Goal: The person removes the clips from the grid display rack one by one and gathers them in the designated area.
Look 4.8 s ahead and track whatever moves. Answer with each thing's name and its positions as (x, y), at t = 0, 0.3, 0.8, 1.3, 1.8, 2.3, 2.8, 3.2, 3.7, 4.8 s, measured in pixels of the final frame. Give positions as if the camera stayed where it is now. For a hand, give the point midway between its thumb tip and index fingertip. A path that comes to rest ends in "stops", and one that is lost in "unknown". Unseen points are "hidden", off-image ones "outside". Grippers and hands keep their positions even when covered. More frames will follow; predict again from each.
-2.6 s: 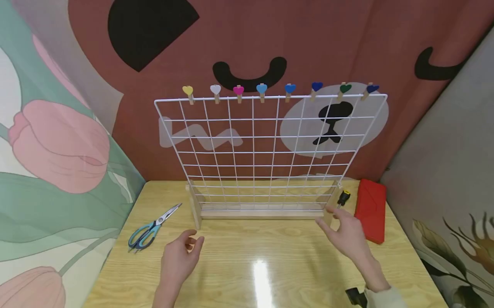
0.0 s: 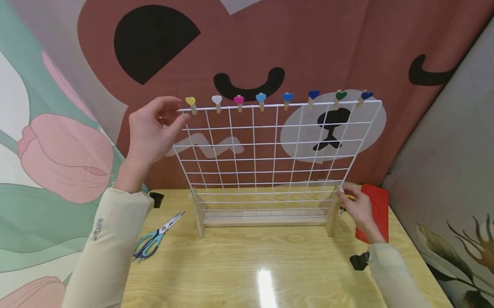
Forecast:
yellow heart wooden clip: (191, 104) (191, 104) (191, 104) (193, 109) (193, 109) (193, 109) (193, 108) (190, 104) (179, 111) (182, 194)
left hand: (186, 108) (188, 96) (202, 96) (196, 97) (196, 98) (196, 101) (196, 100) (192, 93) (178, 100) (185, 188)

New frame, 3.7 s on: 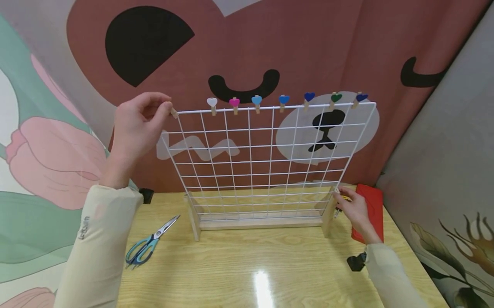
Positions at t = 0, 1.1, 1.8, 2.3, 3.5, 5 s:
yellow heart wooden clip: (174, 113) (178, 198) (187, 233) (189, 248) (195, 251) (197, 251)
left hand: (172, 102) (180, 192) (191, 225) (192, 241) (199, 246) (195, 222)

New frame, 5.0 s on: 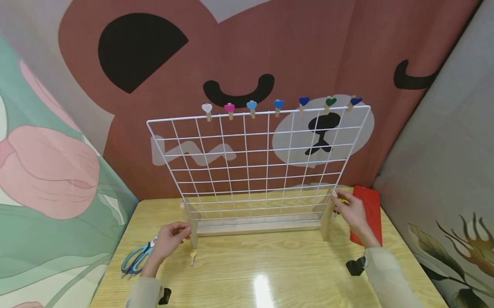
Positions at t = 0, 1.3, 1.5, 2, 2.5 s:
left hand: (192, 228) (193, 119) (192, 105) (198, 98) (214, 110)

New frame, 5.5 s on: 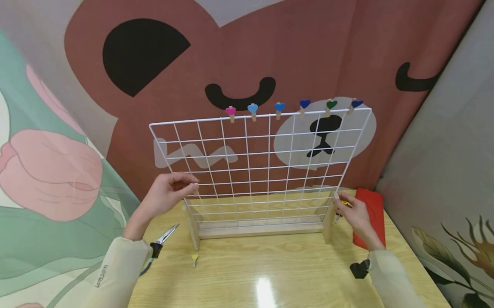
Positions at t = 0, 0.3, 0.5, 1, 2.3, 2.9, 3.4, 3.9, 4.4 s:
white heart wooden clip: (195, 189) (194, 204) (194, 210) (194, 224) (185, 263) (187, 262) stops
left hand: (200, 186) (199, 202) (199, 206) (197, 220) (187, 256) (191, 256) (190, 257) (189, 258) (182, 254)

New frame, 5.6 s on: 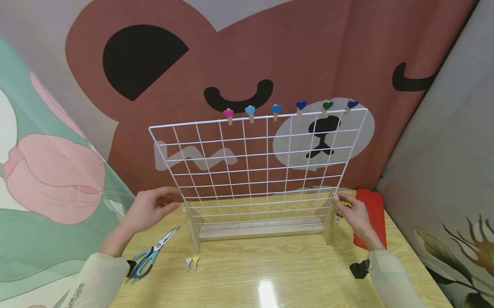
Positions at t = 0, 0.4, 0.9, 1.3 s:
left hand: (182, 201) (185, 192) (187, 168) (196, 150)

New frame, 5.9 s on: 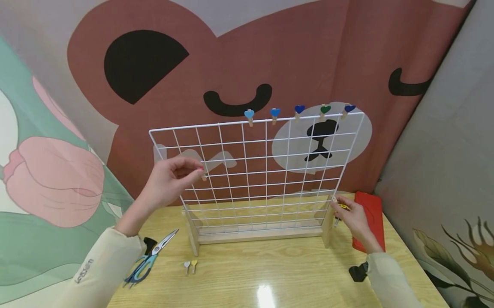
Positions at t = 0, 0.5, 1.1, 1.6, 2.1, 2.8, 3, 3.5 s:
pink heart wooden clip: (203, 175) (196, 207) (183, 241) (177, 256) (180, 269) stops
left hand: (204, 170) (199, 205) (185, 237) (181, 251) (184, 263) (181, 267) stops

